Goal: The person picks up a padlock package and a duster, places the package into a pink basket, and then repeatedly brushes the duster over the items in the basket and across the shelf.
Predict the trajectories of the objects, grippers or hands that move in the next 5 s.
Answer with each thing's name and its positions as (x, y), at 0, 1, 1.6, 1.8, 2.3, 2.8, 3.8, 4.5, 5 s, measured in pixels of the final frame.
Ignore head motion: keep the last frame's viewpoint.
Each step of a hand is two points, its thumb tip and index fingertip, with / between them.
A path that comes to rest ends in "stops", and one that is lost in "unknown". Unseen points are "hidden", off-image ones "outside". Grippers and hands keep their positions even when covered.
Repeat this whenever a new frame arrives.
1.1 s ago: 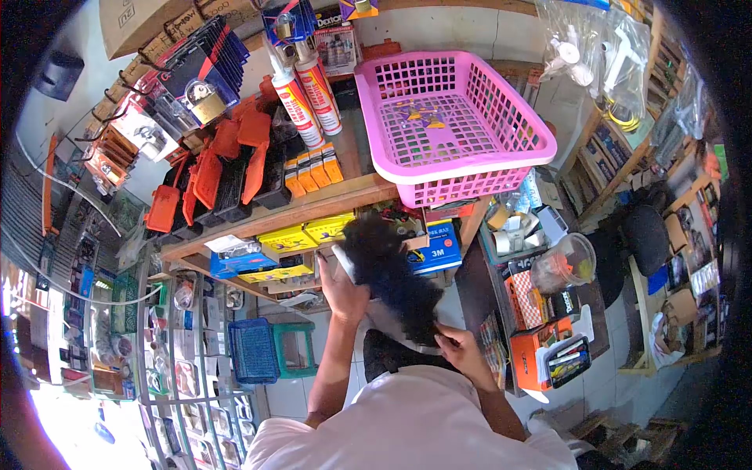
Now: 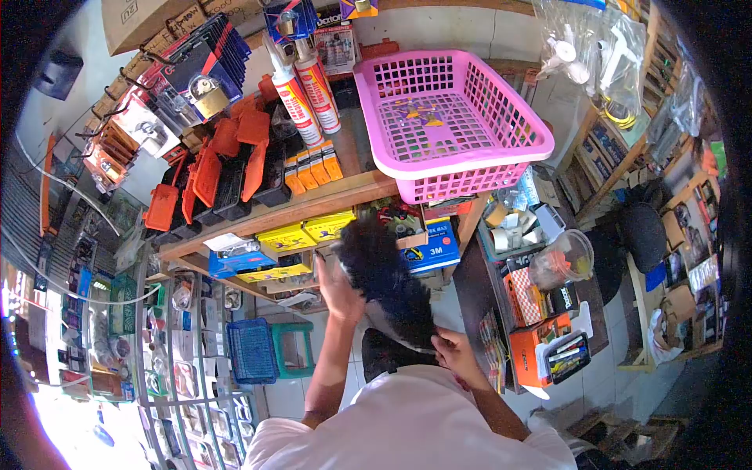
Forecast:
black feather duster with pink handle: (391, 286) (382, 296) (398, 277) (399, 284) (384, 267) (378, 300) (372, 300) (365, 301) (377, 283)
purple and yellow padlock package: hidden hidden (361, 263) (367, 266) hidden hidden (344, 244) (344, 244) hidden
left hand: (321, 256)/(353, 240) (334, 249)/(360, 231) (338, 252)/(360, 231) (363, 256)/(370, 233) (368, 266)/(401, 254) (343, 253)/(369, 249) (305, 251)/(338, 231) (312, 247)/(337, 230) (328, 246)/(342, 232)
right hand: (432, 342)/(426, 336) (428, 342)/(422, 332) (434, 339)/(431, 330) (436, 339)/(433, 329) (433, 344)/(430, 330) (424, 357)/(421, 353) (448, 361)/(444, 345) (445, 361)/(441, 345) (456, 355)/(453, 336)

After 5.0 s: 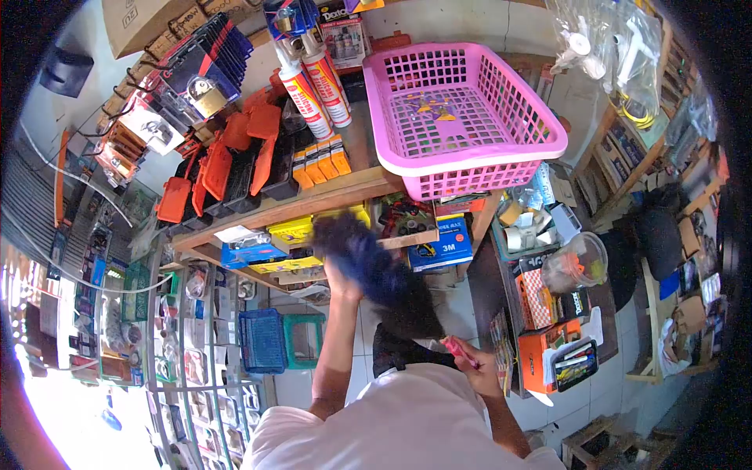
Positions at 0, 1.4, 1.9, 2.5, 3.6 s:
black feather duster with pink handle: (382, 280) (412, 293) (408, 278) (398, 276) (431, 300)
purple and yellow padlock package: hidden (313, 252) (336, 261) hidden (336, 237)
left hand: (335, 241)/(350, 227) (257, 235)/(319, 228) (287, 232)/(353, 242) (315, 228)/(363, 225) (313, 223)/(344, 216)
right hand: (457, 357)/(457, 337) (490, 355)/(486, 337) (489, 354)/(482, 338) (477, 346)/(471, 330) (515, 356)/(507, 340)

